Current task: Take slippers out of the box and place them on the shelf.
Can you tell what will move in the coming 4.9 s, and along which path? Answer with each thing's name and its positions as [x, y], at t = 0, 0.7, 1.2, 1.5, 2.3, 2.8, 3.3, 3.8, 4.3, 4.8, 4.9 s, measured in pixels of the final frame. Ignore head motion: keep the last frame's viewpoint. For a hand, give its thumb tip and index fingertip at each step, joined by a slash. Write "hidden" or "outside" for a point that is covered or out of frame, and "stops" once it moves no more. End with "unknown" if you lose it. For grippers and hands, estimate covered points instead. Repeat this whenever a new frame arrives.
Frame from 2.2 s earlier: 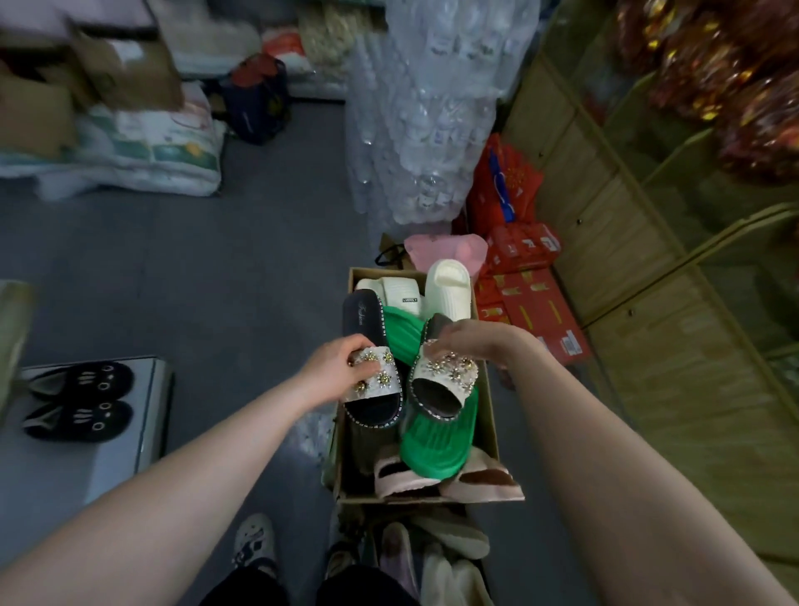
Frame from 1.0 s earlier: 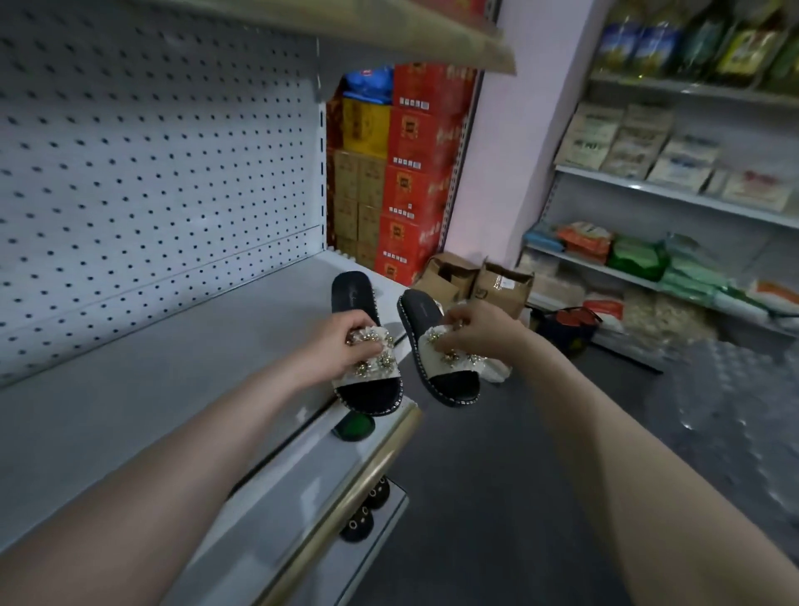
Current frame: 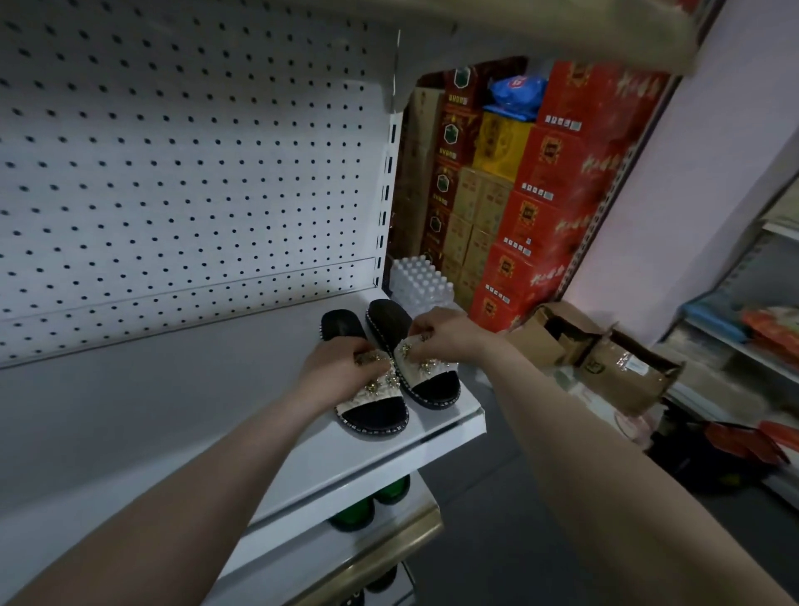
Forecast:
black slide with jeweled white strap: [363, 376] [363, 376] [347, 360] [346, 377] stops
left hand: [389, 361]/[379, 356] [391, 359]/[373, 359] [406, 404]/[404, 371] [427, 566]/[436, 511] unknown
right hand: [409, 355]/[408, 342] [398, 351]/[391, 328] [454, 392]/[445, 361] [472, 586]/[474, 530] unknown

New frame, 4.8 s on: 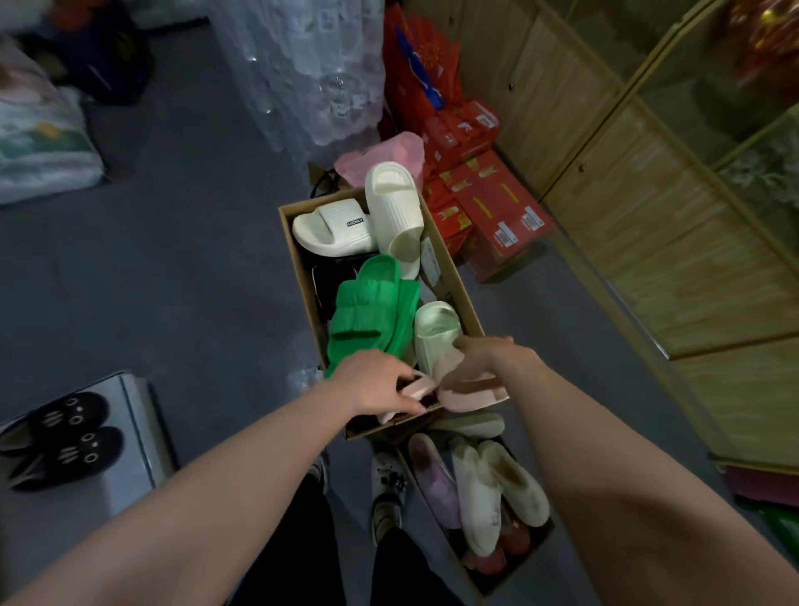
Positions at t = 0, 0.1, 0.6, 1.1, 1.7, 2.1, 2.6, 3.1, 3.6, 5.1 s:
pink slipper: [471, 382] [475, 383] [474, 336] [391, 239] [318, 283] [344, 309] [288, 278] outside outside outside
pink slipper: [409, 395] [414, 391] [398, 363] [383, 376] [383, 376] [428, 379] [390, 253] outside hidden outside
left hand: [424, 409]/[403, 392] [413, 409]/[398, 398] [394, 331]/[391, 317] [382, 238]/[393, 241] [313, 317]/[286, 259] [338, 352]/[303, 290] [284, 351]/[227, 284] outside unknown
right hand: [433, 390]/[453, 343] [441, 396]/[453, 345] [490, 299]/[489, 296] [429, 254]/[417, 228] [372, 314]/[384, 337] [464, 341]/[463, 342] [432, 285]/[425, 235] [98, 355]/[42, 278] outside outside

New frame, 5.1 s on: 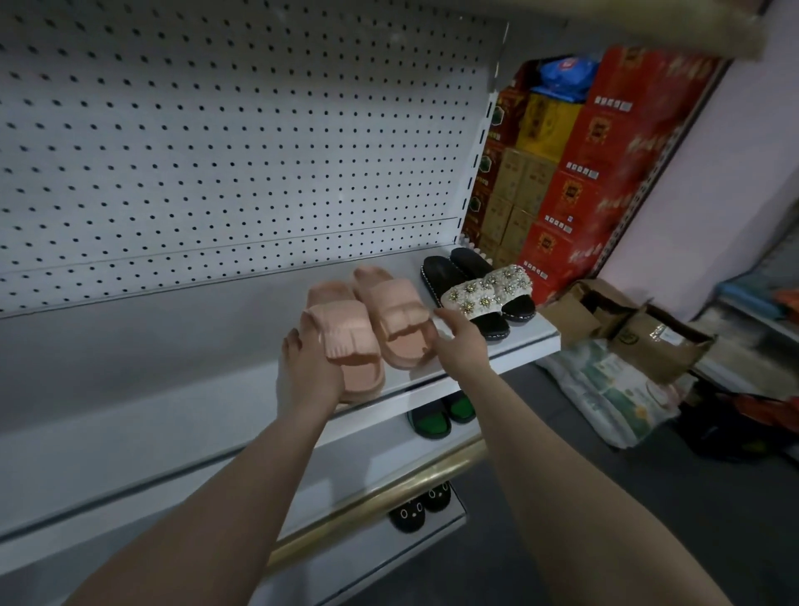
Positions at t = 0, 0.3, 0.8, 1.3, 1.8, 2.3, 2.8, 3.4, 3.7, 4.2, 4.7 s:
left hand: [326, 354]/[305, 312] [319, 364]/[311, 312] [397, 469]/[414, 434] outside outside outside outside outside outside outside outside
right hand: [426, 322]/[433, 314] [453, 361]/[453, 328] [488, 529]/[510, 474] outside outside outside outside outside outside unknown

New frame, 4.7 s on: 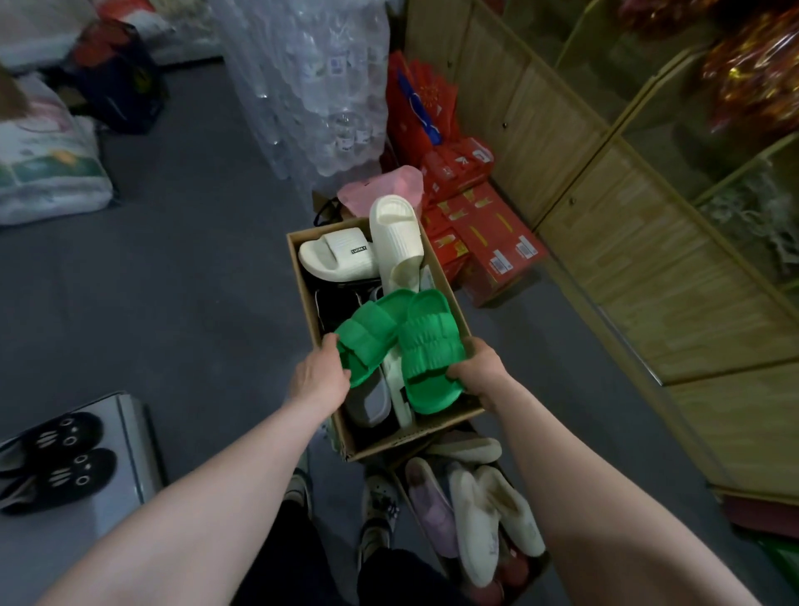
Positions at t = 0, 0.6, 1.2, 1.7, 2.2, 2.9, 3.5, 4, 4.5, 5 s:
bright green slipper: [431, 350] [437, 347] [358, 282] outside hidden hidden hidden hidden hidden hidden
bright green slipper: [371, 335] [375, 340] [260, 332] outside outside hidden hidden outside outside hidden
left hand: [347, 366]/[335, 338] [334, 351]/[331, 343] [263, 403]/[239, 392] outside unknown
right hand: [448, 373]/[466, 339] [450, 386]/[465, 366] [384, 338]/[396, 304] outside/[1, 428] unknown

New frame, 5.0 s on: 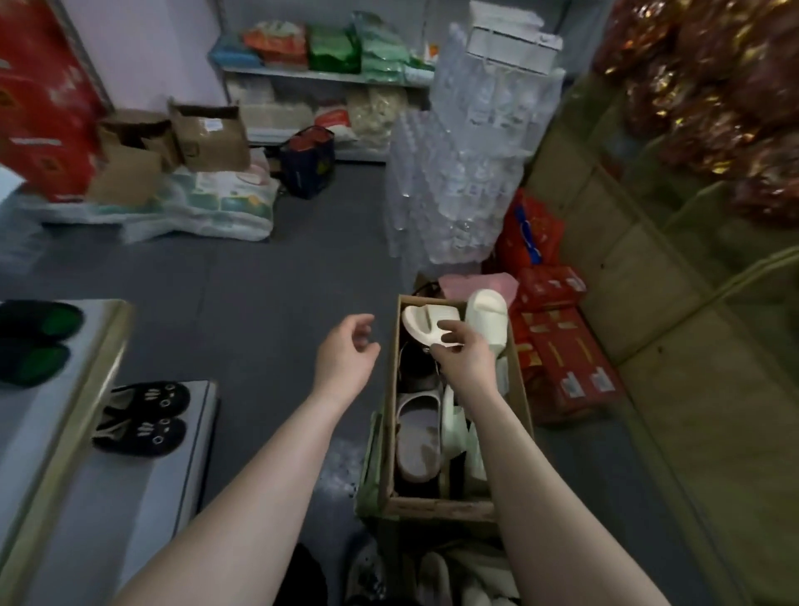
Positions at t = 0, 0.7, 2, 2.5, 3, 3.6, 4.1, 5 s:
white ribbed slipper: [486, 322] [486, 364] [417, 304] [402, 311] [358, 304] [159, 319] outside hidden
white ribbed slipper: [431, 324] [431, 324] [440, 316] [441, 325] [425, 307] [248, 317] outside hidden
left hand: [376, 343]/[372, 317] [428, 302]/[434, 288] [401, 275]/[396, 260] [394, 290]/[384, 273] [358, 317]/[335, 298] [162, 380]/[103, 366] outside unknown
right hand: [433, 347]/[436, 325] [489, 347]/[495, 342] [427, 329]/[446, 340] [432, 343]/[437, 346] [434, 345]/[429, 327] [291, 353]/[275, 327] [31, 443]/outside unknown

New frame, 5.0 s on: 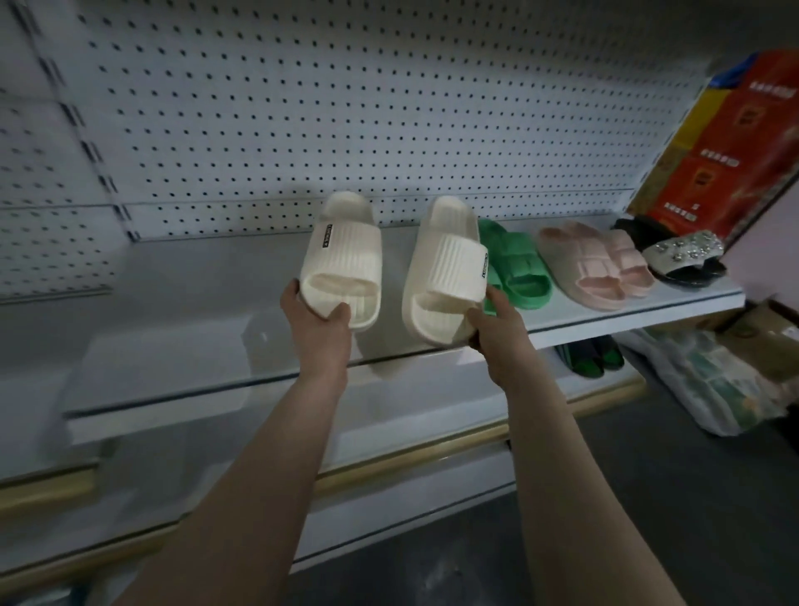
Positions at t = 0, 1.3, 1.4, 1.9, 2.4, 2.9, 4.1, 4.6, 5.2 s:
white ribbed slipper: [342, 260] [310, 274] [310, 274] hidden hidden hidden hidden hidden hidden
white ribbed slipper: [446, 271] [380, 286] [380, 286] [380, 286] hidden hidden hidden hidden hidden
left hand: [346, 310]/[302, 284] [372, 287]/[377, 253] [408, 284]/[417, 250] [668, 369]/[673, 346] outside outside outside outside outside
right hand: [471, 314]/[475, 285] [465, 290]/[460, 270] [491, 290]/[484, 270] [706, 394]/[705, 371] outside outside outside outside outside

